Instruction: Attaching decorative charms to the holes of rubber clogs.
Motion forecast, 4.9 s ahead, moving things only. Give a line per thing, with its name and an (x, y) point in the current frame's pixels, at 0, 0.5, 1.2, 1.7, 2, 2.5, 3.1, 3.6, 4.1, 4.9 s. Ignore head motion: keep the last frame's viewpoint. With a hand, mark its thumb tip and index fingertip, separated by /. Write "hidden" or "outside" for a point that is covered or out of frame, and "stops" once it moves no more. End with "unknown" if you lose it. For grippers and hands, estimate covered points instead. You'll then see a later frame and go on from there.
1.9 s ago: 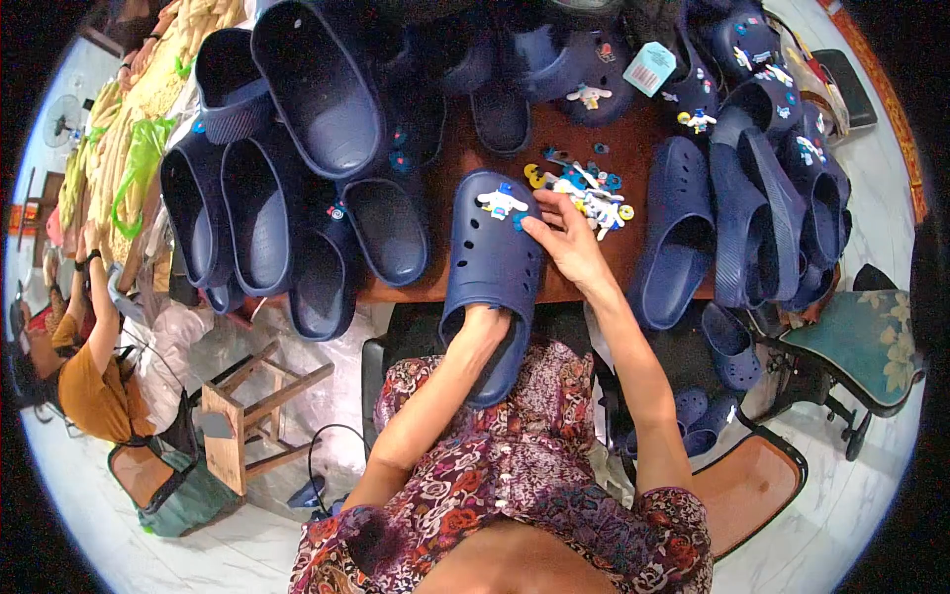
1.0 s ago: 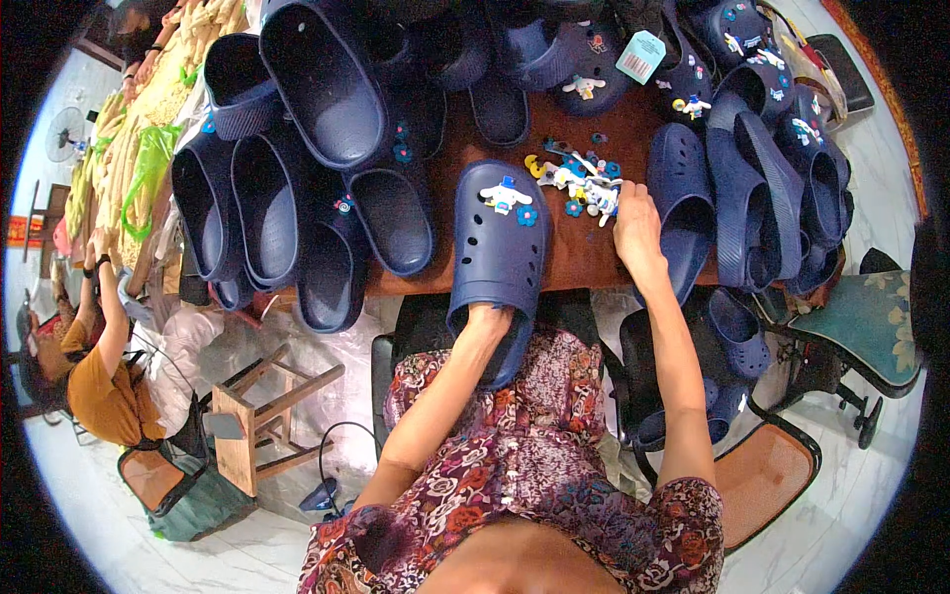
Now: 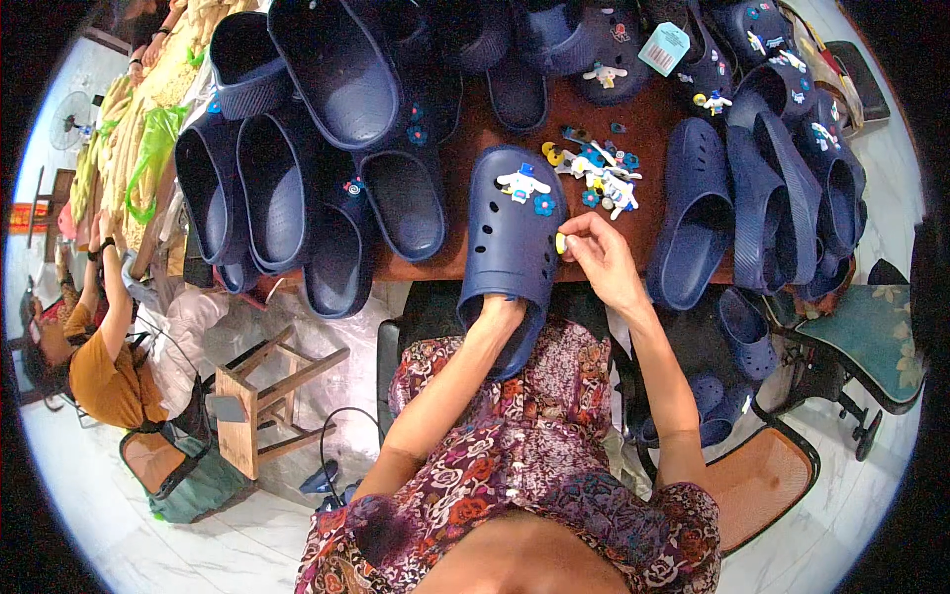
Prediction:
round yellow charm: (561, 242) (555, 248) (549, 239) (550, 232) (543, 230) (549, 227) (551, 227) (551, 230) (553, 239) (553, 248)
small round white charm: hidden hidden hidden hidden hidden hidden (605, 202) (553, 255) (553, 262) (551, 271)
left hand: (503, 235)/(519, 222) (499, 234)/(518, 221) (502, 240)/(521, 226) (509, 240)/(516, 225) (513, 249)/(514, 233) (526, 264)/(524, 239) (527, 264)/(516, 240) (531, 270)/(519, 250) (553, 265)/(538, 250) (549, 280)/(530, 264)
right hand: (567, 240)/(562, 232) (561, 247)/(557, 235) (552, 241)/(555, 229) (558, 234)/(555, 222) (548, 235)/(546, 219) (563, 227)/(562, 217) (607, 211)/(615, 202) (560, 264)/(557, 243) (561, 272)/(559, 255) (556, 274)/(554, 267)

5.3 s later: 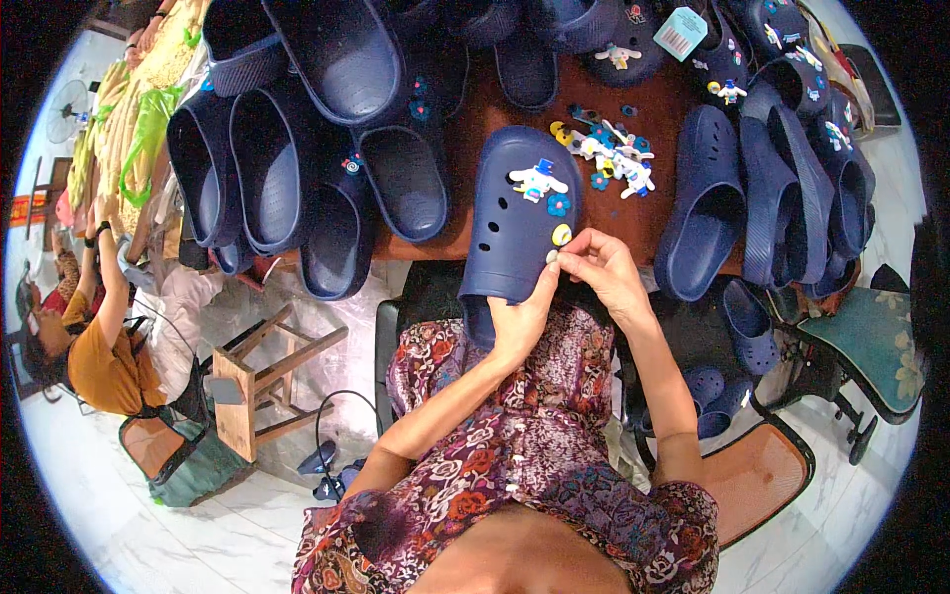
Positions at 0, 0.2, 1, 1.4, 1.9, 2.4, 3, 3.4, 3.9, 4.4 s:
round yellow charm: (561, 235) (558, 226) (556, 210) (558, 212) (558, 214) (561, 224) (560, 225) (561, 228) (563, 221) (562, 213)
small round white charm: (552, 257) (551, 248) (552, 232) (554, 233) (555, 236) (556, 248) (556, 248) (554, 249) (554, 240) (557, 235)
small white charm: hidden hidden hidden (614, 185) (556, 254) (552, 264) (551, 265) (546, 263) (550, 258) (552, 250)
left hand: (556, 264)/(540, 245) (556, 260)/(538, 240) (543, 262)/(531, 234) (545, 268)/(532, 240) (543, 270)/(534, 249) (554, 270)/(536, 247) (551, 271)/(537, 249) (545, 267)/(531, 251) (553, 263)/(537, 243) (476, 236)/(499, 217)
right hand: (560, 256)/(560, 253) (558, 251)/(558, 248) (619, 183)/(630, 166) (611, 190)/(622, 182) (555, 266)/(558, 245) (557, 272)/(555, 253) (560, 271)/(555, 258) (554, 267)/(557, 257) (558, 247)/(560, 235) (578, 254)/(580, 243)

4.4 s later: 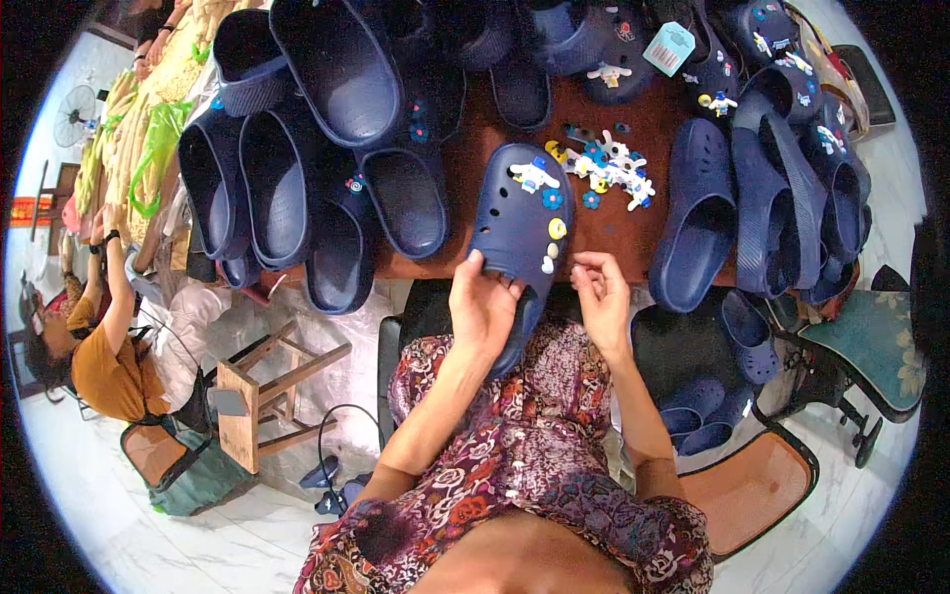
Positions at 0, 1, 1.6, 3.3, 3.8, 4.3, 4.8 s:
navy rubber clog with charms: (520, 245) (525, 242) (528, 252) (498, 289) (494, 288) (491, 288) (507, 277)
round yellow charm: (557, 229) (564, 243) (568, 258) (570, 304) (564, 306) (550, 319) (550, 307)
small round white charm: (552, 249) (556, 264) (559, 279) hidden hidden hidden (534, 321)
small white charm: (548, 264) (550, 280) (550, 293) hidden hidden hidden (521, 330)
round yellow charm: hidden (599, 182) (604, 207) (577, 249) (571, 247) (562, 266) (534, 247)
left hand: (474, 252)/(496, 233) (487, 256)/(507, 225) (500, 247)/(522, 238) (553, 283)/(553, 262) (544, 280)/(546, 258) (534, 297)/(536, 275) (501, 278)/(514, 273)
right hand: (574, 268)/(576, 258) (596, 193)/(612, 181) (609, 211)/(612, 203) (588, 249)/(596, 231) (583, 248)/(582, 223) (564, 275)/(551, 222) (572, 228)/(568, 195)

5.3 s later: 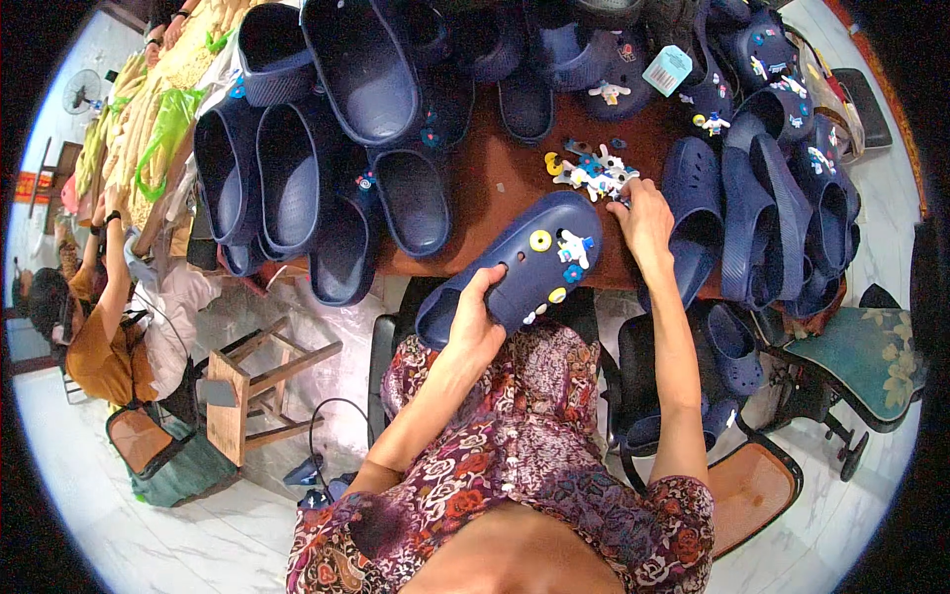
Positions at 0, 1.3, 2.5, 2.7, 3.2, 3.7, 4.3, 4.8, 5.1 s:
round yellow charm: (540, 241) (551, 245) (551, 257) (545, 247) (523, 245) stops
white bunny charm: hidden (536, 264) (529, 270) (525, 264) (506, 263) stops
left hand: (497, 265)/(515, 261) (530, 281)/(520, 262) (529, 276)/(523, 266) (513, 282)/(515, 270) (497, 295)/(501, 277) stops
right hand: (615, 206)/(627, 191) (547, 269)/(553, 263) (585, 271)/(596, 255) (587, 262)/(593, 248) (591, 189)/(592, 167) (601, 194)/(599, 183) (591, 208)/(599, 197) (609, 188)/(610, 174) (595, 183)/(601, 169)

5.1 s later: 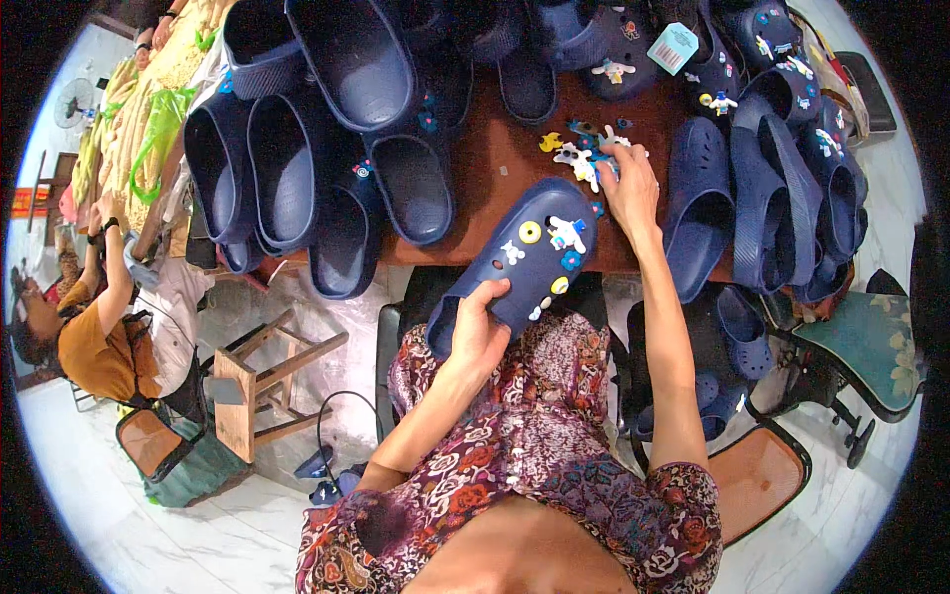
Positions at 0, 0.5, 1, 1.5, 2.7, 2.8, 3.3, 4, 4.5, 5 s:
navy rubber clog with charms: (517, 264) (521, 262) (519, 263) (520, 268) (526, 272) (526, 272) (532, 264) (541, 213) (650, 157) (772, 60)
round yellow charm: (560, 285) (569, 283) hidden hidden (569, 305) (568, 306) (574, 285) (591, 224) (695, 126) hidden
small round white charm: (545, 303) (555, 300) hidden hidden (552, 319) (552, 319) (560, 303) (578, 250) (688, 148) hidden
small white charm: (534, 313) (546, 310) hidden hidden (540, 326) (540, 326) (548, 313) (569, 265) (682, 163) hidden
round yellow charm: (530, 232) (547, 227) (582, 243) (583, 252) (557, 254) (556, 253) (548, 229) (531, 166) (629, 65) outside
white bunny charm: (512, 252) (529, 247) (558, 254) (559, 262) (536, 268) (534, 268) (529, 247) (517, 193) (617, 87) hidden
blue flower charm: hidden (615, 181) (545, 277) (544, 279) hidden hidden (513, 259) (506, 213) (606, 107) hidden
left hand: (502, 281)/(507, 265) (500, 271)/(518, 258) (532, 285)/(544, 269) (545, 289)/(546, 271) (517, 273)/(519, 269) (517, 273)/(519, 270) (499, 269)/(520, 259) (483, 244)/(516, 221) (497, 236)/(504, 218) (517, 223)/(528, 209)
right hand: (602, 165)/(608, 151) (624, 186)/(623, 183) (554, 278)/(555, 265) (556, 280)/(559, 271) (612, 270)/(624, 255) (606, 268)/(621, 250) (614, 261)/(630, 236) (510, 330)/(530, 284) (623, 267)/(639, 231) (775, 115)/(772, 113)

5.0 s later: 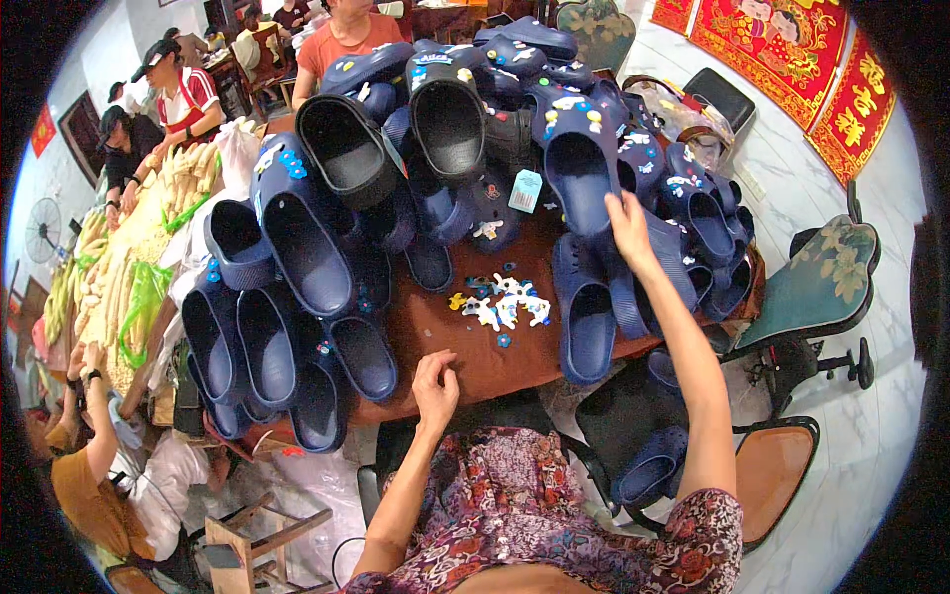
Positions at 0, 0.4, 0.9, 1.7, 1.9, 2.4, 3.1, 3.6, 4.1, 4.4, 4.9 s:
navy rubber clog with charms: (577, 160) (592, 161) (583, 180) stops
plain navy rubber clog: (668, 258) (668, 258) (638, 226) (658, 234) (647, 233) (495, 360) (450, 343) (443, 347) (443, 358) stops
left hand: (445, 370)/(450, 356) (448, 368)/(452, 358) (449, 371)/(455, 362) (450, 375)/(455, 366) (452, 369)/(456, 359) (432, 401)/(434, 384) (441, 399)/(437, 381) (446, 380)/(425, 367) (437, 377)/(407, 357) stops
right hand: (608, 195)/(610, 194) (614, 182)/(623, 189) (632, 217)/(650, 201) (655, 296)/(682, 280) (646, 312)/(675, 291) (529, 412)/(539, 382) (467, 397)/(467, 375) (456, 395)/(455, 381) (531, 336)/(533, 326) (548, 322)/(550, 313) (544, 328)/(544, 321)

